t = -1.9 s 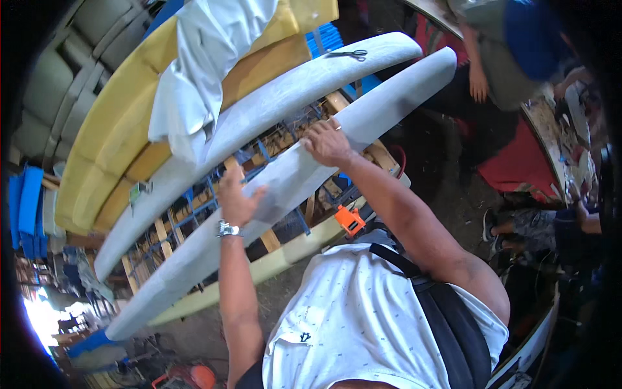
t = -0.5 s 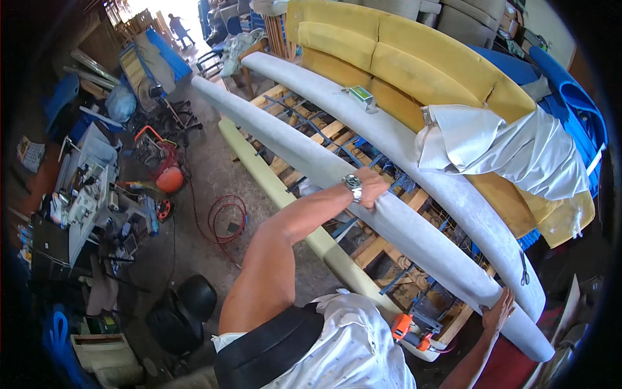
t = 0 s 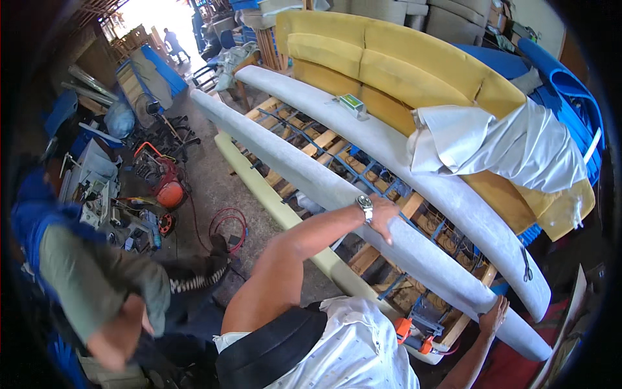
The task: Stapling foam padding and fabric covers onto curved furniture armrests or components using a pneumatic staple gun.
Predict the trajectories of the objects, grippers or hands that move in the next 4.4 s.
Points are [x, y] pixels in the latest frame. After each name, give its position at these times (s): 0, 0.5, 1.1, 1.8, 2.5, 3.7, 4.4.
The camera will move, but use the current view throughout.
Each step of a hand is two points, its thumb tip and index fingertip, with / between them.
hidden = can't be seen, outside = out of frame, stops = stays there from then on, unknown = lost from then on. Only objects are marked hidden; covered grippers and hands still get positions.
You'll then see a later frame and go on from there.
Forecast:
long curved grey upholstered panel: [374, 222] [355, 203] [410, 226] [444, 250] [482, 271] [483, 274] [482, 281]
left hand: [385, 244]/[390, 214] [409, 246]/[400, 222] [421, 210]/[411, 208] [437, 247]/[441, 225] [506, 258]/[491, 262] [510, 271]/[500, 278] [505, 286]/[497, 279]
right hand: [483, 317]/[502, 295] [450, 296]/[478, 271] [402, 287]/[403, 282] [451, 291]/[450, 287] [480, 300]/[479, 300] [500, 289]/[497, 303] [498, 312]/[497, 307]

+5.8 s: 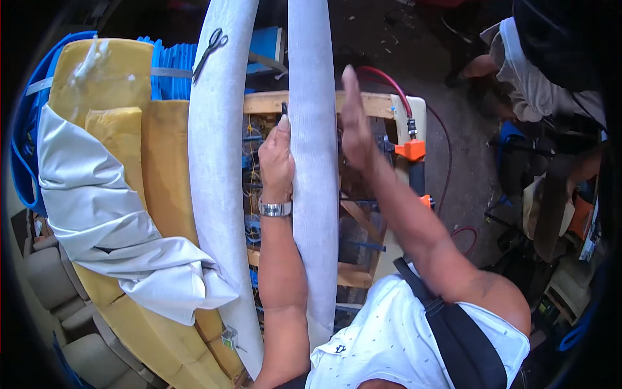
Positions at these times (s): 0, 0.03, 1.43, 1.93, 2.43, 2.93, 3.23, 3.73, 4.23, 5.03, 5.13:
long curved grey upholstered panel: [315, 194] [319, 191] [307, 192] [300, 182] [322, 209] [334, 225] [340, 218] [341, 216] [353, 208] [352, 210] [348, 213]
orange pneumatic staple gun: [414, 175] [414, 175] [414, 175] [414, 175] [411, 202] [415, 200] [415, 160] [298, 115] [290, 130] [291, 144] [290, 148]
left hand: [288, 124]/[297, 123] [288, 124]/[298, 123] [272, 127]/[289, 127] [273, 127]/[287, 131] [288, 146]/[296, 156] [297, 173]/[304, 168] [302, 171]/[309, 167] [298, 171]/[307, 173] [315, 161]/[319, 163] [309, 160]/[301, 153] [305, 164]/[297, 153]
right hand: [342, 110]/[347, 71] [336, 104]/[344, 66] [308, 171]/[296, 123] [315, 142]/[284, 126] [410, 213]/[386, 209] [415, 228]/[390, 222] [401, 239]/[383, 220] [236, 204]/[274, 174] [242, 215]/[279, 184] [241, 226]/[278, 190] [237, 231]/[276, 194]

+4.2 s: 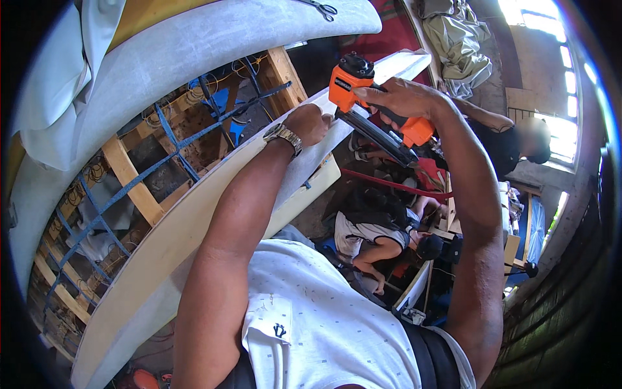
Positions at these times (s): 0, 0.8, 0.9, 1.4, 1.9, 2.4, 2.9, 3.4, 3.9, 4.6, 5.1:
long curved grey upholstered panel: [296, 173] [289, 174] [287, 173] [289, 164] [278, 147] [358, 133] [316, 181] [300, 163] [302, 129] [301, 152] [329, 148]
orange pneumatic staple gun: [374, 102] [367, 105] [368, 106] [398, 166] [283, 219] [271, 216] stops
left hand: [327, 122]/[313, 124] [312, 115]/[308, 105] [311, 113]/[311, 103] [317, 104]/[311, 104] [316, 94]/[322, 91] [334, 95]/[329, 86] [342, 124]/[320, 125] [322, 115]/[302, 118] [311, 67]/[293, 88] [341, 106]/[315, 113] [351, 102]/[325, 116]
right hand: [354, 92]/[382, 116] [353, 95]/[375, 115] [357, 95]/[377, 116] [410, 175]/[394, 170] [305, 232]/[296, 214] [374, 169]/[394, 144] [356, 158]/[363, 140] [321, 138]/[323, 134] [319, 121]/[326, 118] [344, 126]/[335, 118] [347, 131]/[363, 127]

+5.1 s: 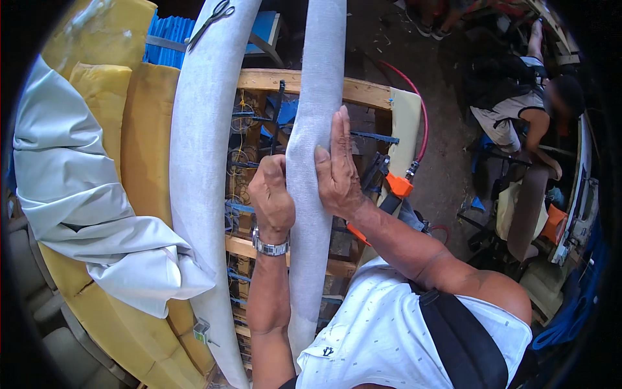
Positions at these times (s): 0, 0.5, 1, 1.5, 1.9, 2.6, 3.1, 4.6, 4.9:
long curved grey upholstered panel: [308, 204] [308, 205] [311, 202] [299, 205] [292, 213] [275, 183] [280, 123] [344, 135] [363, 171]
orange pneumatic staple gun: [384, 204] [384, 204] [384, 204] [384, 204] [384, 204] [384, 204] [384, 204] [478, 124] [397, 127]
left hand: [267, 164]/[290, 163] [295, 124]/[295, 151] [293, 124]/[301, 144] [277, 113]/[299, 133] [278, 122]/[294, 133] [282, 140]/[285, 118] [296, 114]/[311, 117] [325, 138]/[324, 126] [328, 152]/[325, 143]
right hand: [320, 152]/[340, 114] [314, 161]/[330, 110] [313, 145]/[342, 86] [279, 224]/[291, 161] [304, 182]/[302, 128] [311, 191]/[298, 141] [316, 19]/outside [486, 207]/[482, 181] [347, 193]/[405, 159]

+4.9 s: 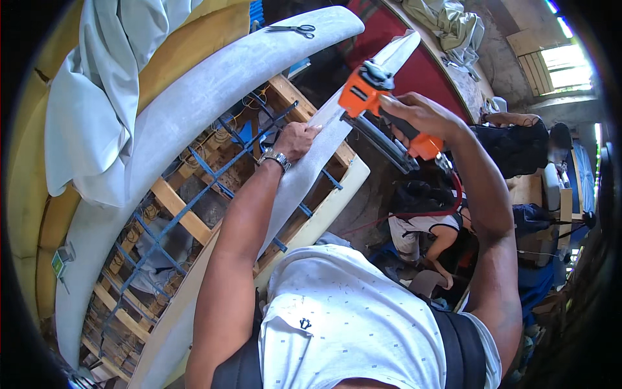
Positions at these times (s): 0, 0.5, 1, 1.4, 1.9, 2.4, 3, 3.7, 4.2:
long curved grey upholstered panel: [287, 199] [288, 206] [294, 206] [294, 203] [266, 185] [237, 168] outside stops
orange pneumatic staple gun: [387, 115] [351, 111] [342, 118] [343, 119] [376, 192] [337, 205] [317, 249] [344, 303] hidden
left hand: [319, 130]/[314, 130] [320, 131]/[311, 139] [311, 136]/[316, 130] [308, 125]/[304, 124] [290, 109]/[275, 112] [240, 228]/[225, 223] [273, 331]/[270, 332] [362, 342]/[358, 342] [353, 347]/[354, 344]
right hand: [382, 100]/[388, 123] [327, 97]/[355, 121] [318, 107]/[349, 126] [320, 107]/[351, 127] [394, 205]/[379, 185] [348, 220]/[340, 202] [317, 265]/[309, 251] [311, 344]/[299, 334] [268, 343]/[263, 335]

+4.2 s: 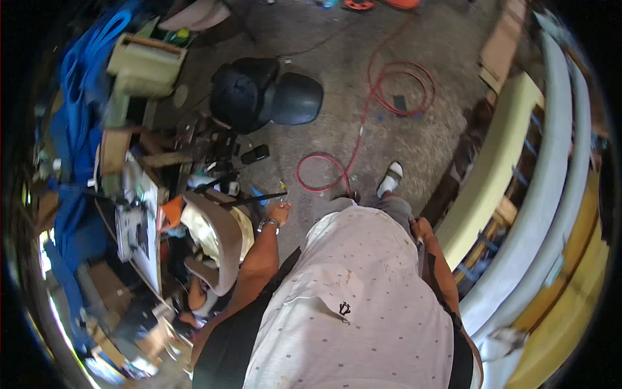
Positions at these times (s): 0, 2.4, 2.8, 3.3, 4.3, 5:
left hand: [285, 206]/[284, 209] [276, 154]/[275, 152] [248, 149]/[250, 152] [283, 206]/[284, 204] outside outside
right hand: [407, 218]/[412, 223] [317, 50]/[322, 50] [354, 66]/[361, 68] [283, 86]/[288, 85] [403, 55]/[408, 60] outside

